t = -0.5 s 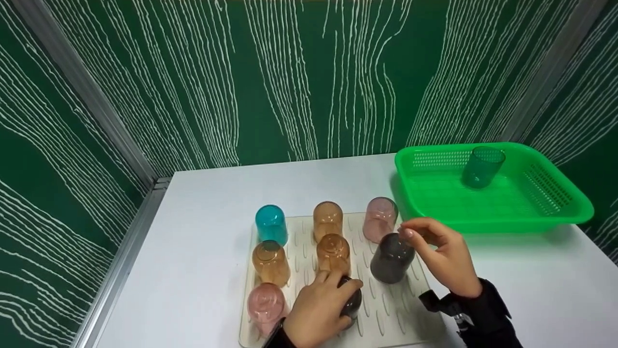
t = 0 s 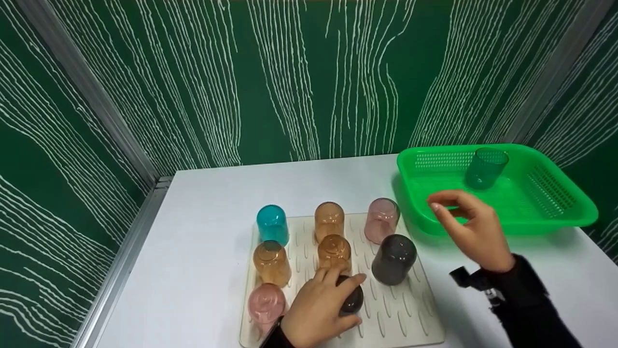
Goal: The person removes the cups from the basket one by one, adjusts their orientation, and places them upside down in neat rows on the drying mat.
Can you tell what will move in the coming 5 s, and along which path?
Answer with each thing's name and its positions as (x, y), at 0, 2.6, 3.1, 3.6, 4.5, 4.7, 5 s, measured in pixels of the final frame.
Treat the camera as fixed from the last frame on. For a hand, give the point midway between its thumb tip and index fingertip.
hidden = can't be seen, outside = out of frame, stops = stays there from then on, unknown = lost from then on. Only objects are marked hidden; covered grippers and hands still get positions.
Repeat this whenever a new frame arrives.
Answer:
teal translucent plastic cup: (486, 168) hidden (434, 161) (389, 228) (361, 256) (360, 256) (369, 260)
left hand: (376, 294) (367, 265) (369, 264) (362, 258) (358, 254) (358, 253) (364, 256)

